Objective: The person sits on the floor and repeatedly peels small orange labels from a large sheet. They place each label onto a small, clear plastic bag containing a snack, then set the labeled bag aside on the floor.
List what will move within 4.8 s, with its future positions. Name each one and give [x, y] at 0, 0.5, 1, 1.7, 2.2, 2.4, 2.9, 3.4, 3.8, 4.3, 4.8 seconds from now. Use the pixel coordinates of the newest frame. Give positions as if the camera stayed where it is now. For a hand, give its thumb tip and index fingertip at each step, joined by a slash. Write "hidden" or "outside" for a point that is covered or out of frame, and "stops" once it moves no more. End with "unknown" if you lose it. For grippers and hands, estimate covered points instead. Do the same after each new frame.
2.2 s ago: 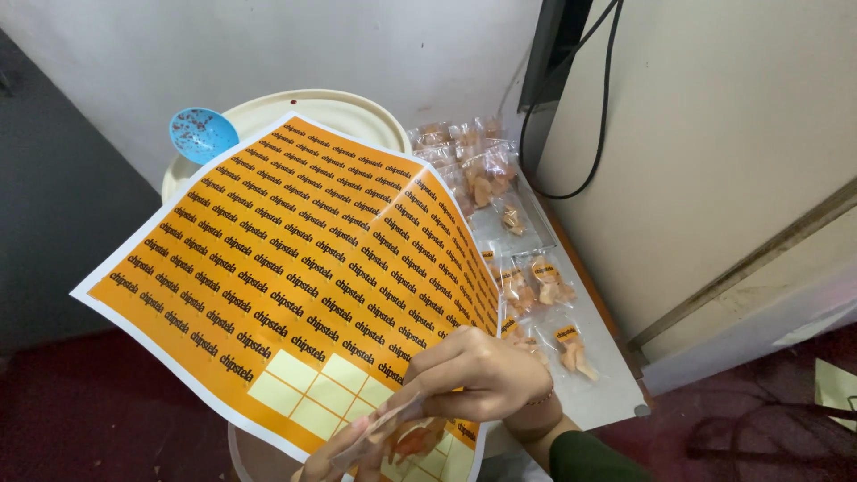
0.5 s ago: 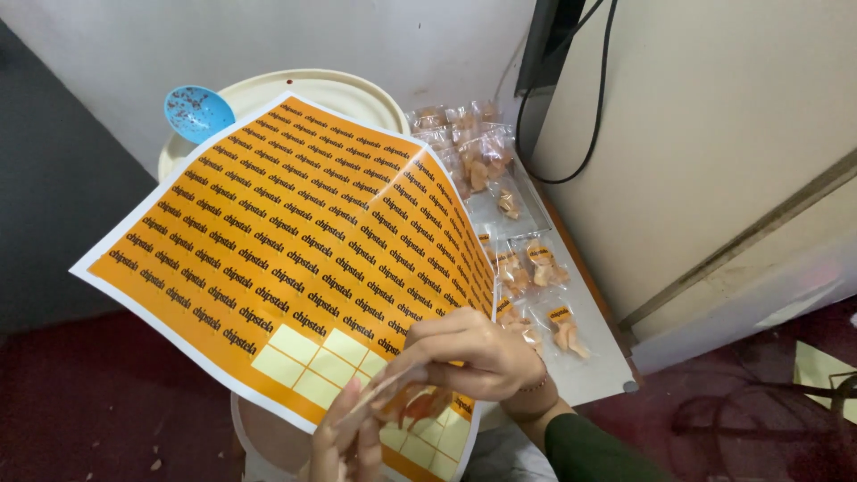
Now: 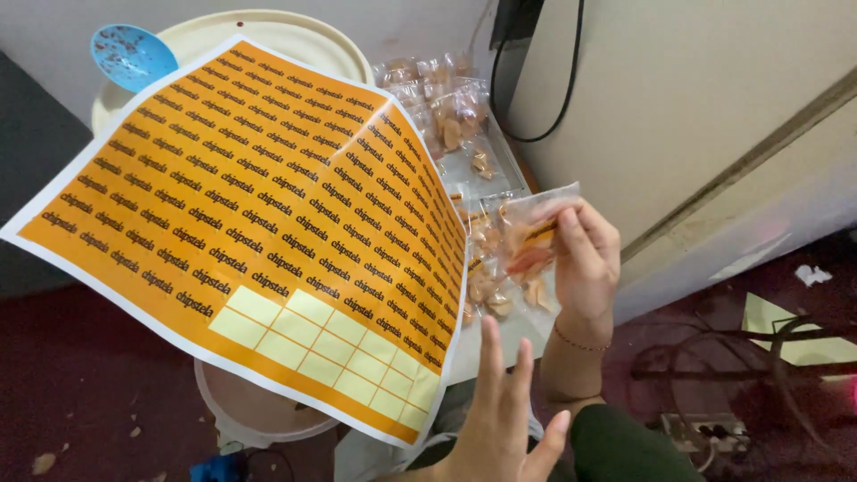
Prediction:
clear snack bag with reddish chip: [536, 234] [530, 259] [512, 263] [510, 266] [502, 264] hidden hidden hidden [512, 274] stops
clear snack bag with pale chips: [481, 162] [481, 162] [481, 162] [481, 162] [481, 162] [481, 162] [479, 150] [469, 131] [489, 140] [435, 317] [192, 470]
left hand: [566, 415]/[528, 344] [555, 343]/[544, 296] [528, 320]/[522, 287] [528, 321]/[516, 282] [548, 306]/[537, 264] [552, 281]/[527, 237] [534, 235]/[496, 202] [535, 234]/[499, 203] [603, 322]/[565, 261] [418, 441]/[325, 422] [193, 467]/[143, 438]
right hand: [564, 213]/[534, 219] [538, 237]/[538, 235] [520, 245]/[522, 233] [533, 253]/[524, 241] [530, 237]/[517, 219] [511, 214]/[497, 193] [467, 178]/[471, 153] [479, 153]/[481, 141] [513, 160]/[501, 140] [454, 330]/[435, 293] [316, 372]/[299, 353]

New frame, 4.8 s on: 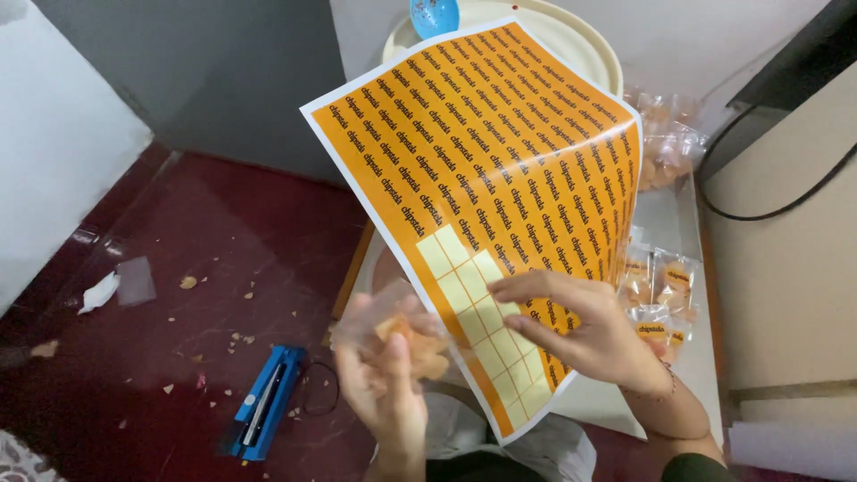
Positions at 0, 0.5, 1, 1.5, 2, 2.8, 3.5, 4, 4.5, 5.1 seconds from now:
large orange label sheet: [495, 194] [493, 195] [488, 191] [479, 192] [476, 190] [482, 190] [494, 183] stops
clear snack bag with pale chips: [398, 341] [379, 273] [395, 298] [398, 299] [401, 299] [355, 296] [370, 297] [380, 276] [410, 266] [422, 262]
left hand: [396, 340]/[365, 298] [405, 286]/[427, 290] [479, 280]/[460, 255] [463, 268]/[455, 241] [465, 271]/[455, 241] [372, 295]/[377, 283] [384, 295]/[395, 286] [399, 279]/[415, 268] [465, 257]/[446, 254] [464, 257]/[460, 256]
right hand: [508, 322]/[499, 298] [481, 274]/[471, 230] [477, 277]/[473, 235] [478, 272]/[474, 251] [479, 269]/[475, 261] [478, 254]/[475, 248] [484, 249]/[480, 249] [479, 263]/[476, 259] [477, 269]/[475, 267] [499, 239]/[479, 227]

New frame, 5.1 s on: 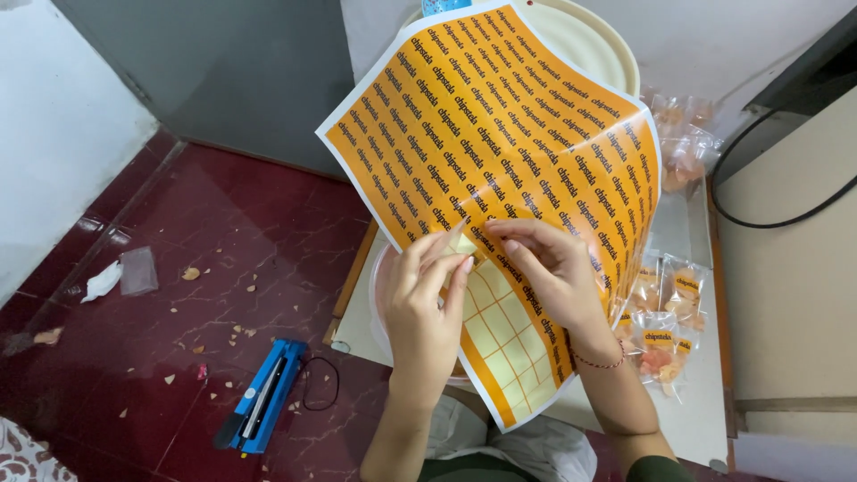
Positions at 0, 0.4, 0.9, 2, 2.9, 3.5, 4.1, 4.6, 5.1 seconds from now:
large orange label sheet: [503, 182] [507, 182] [510, 181] [513, 200] stops
clear snack bag with pale chips: [428, 265] [414, 264] [411, 267] [471, 299] [528, 292] [511, 304] [533, 308] [534, 278] [569, 288]
small orange label: [469, 258] [455, 251] [452, 251] [519, 307] [569, 301] [640, 247] [647, 288] [640, 319] [584, 305]
left hand: [472, 260]/[468, 260] [445, 266]/[445, 259] [439, 266]/[442, 258] [505, 313]/[505, 304] [554, 316]/[562, 291] [499, 300]/[483, 330] [537, 335]/[504, 284] [556, 306]/[518, 260] [583, 321]/[562, 269]
right hand: [508, 243]/[488, 230] [493, 251]/[479, 249] [481, 271]/[481, 271] [530, 309]/[536, 293] [593, 310]/[590, 297] [682, 269]/[668, 258] [680, 304]/[671, 285] [666, 320]/[664, 304] [609, 302]/[617, 291]

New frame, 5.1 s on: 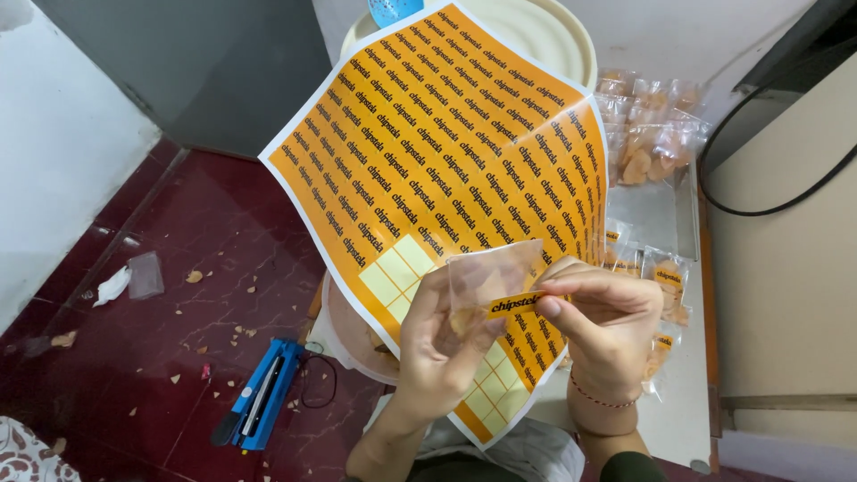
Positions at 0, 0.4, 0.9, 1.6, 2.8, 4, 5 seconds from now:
clear snack bag with pale chips: [490, 287] [488, 286] [492, 299] [482, 297] [491, 298] [491, 307] [751, 396]
small orange label: [513, 304] [506, 304] [555, 219] [567, 286] [494, 309] [495, 312] [754, 383]
left hand: [503, 321]/[483, 267] [500, 320]/[481, 271] [494, 322]/[488, 288] [467, 298]/[478, 302] [465, 305]/[489, 290] [476, 310]/[494, 300] outside/[687, 396]
right hand: [538, 300]/[547, 289] [532, 298]/[540, 288] [537, 300]/[589, 238] [577, 307]/[600, 280] [518, 301]/[529, 292] [531, 298]/[534, 264] [798, 377]/[770, 375]

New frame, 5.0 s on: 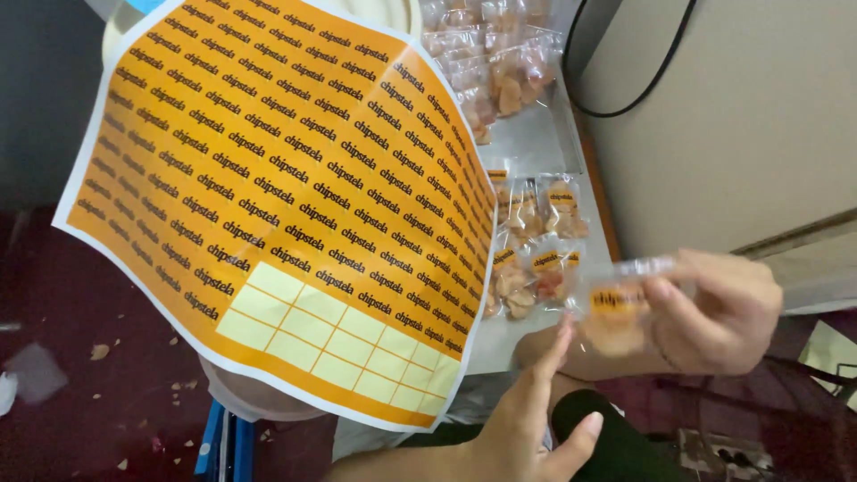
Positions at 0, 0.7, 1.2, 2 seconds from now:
clear snack bag with pale chips: [619, 311] [548, 213] stops
small orange label: [617, 299] [540, 200] stops
clear snack bag with orange chips: [474, 114] [474, 114] [474, 110] [530, 54]
left hand: [593, 420]/[564, 333] [577, 317]/[541, 264] [556, 295]/[515, 247] [632, 400]/[636, 362]
right hand: [650, 281]/[631, 284] [548, 156]/[557, 158] [472, 126]/[474, 120] [534, 102]/[568, 79]

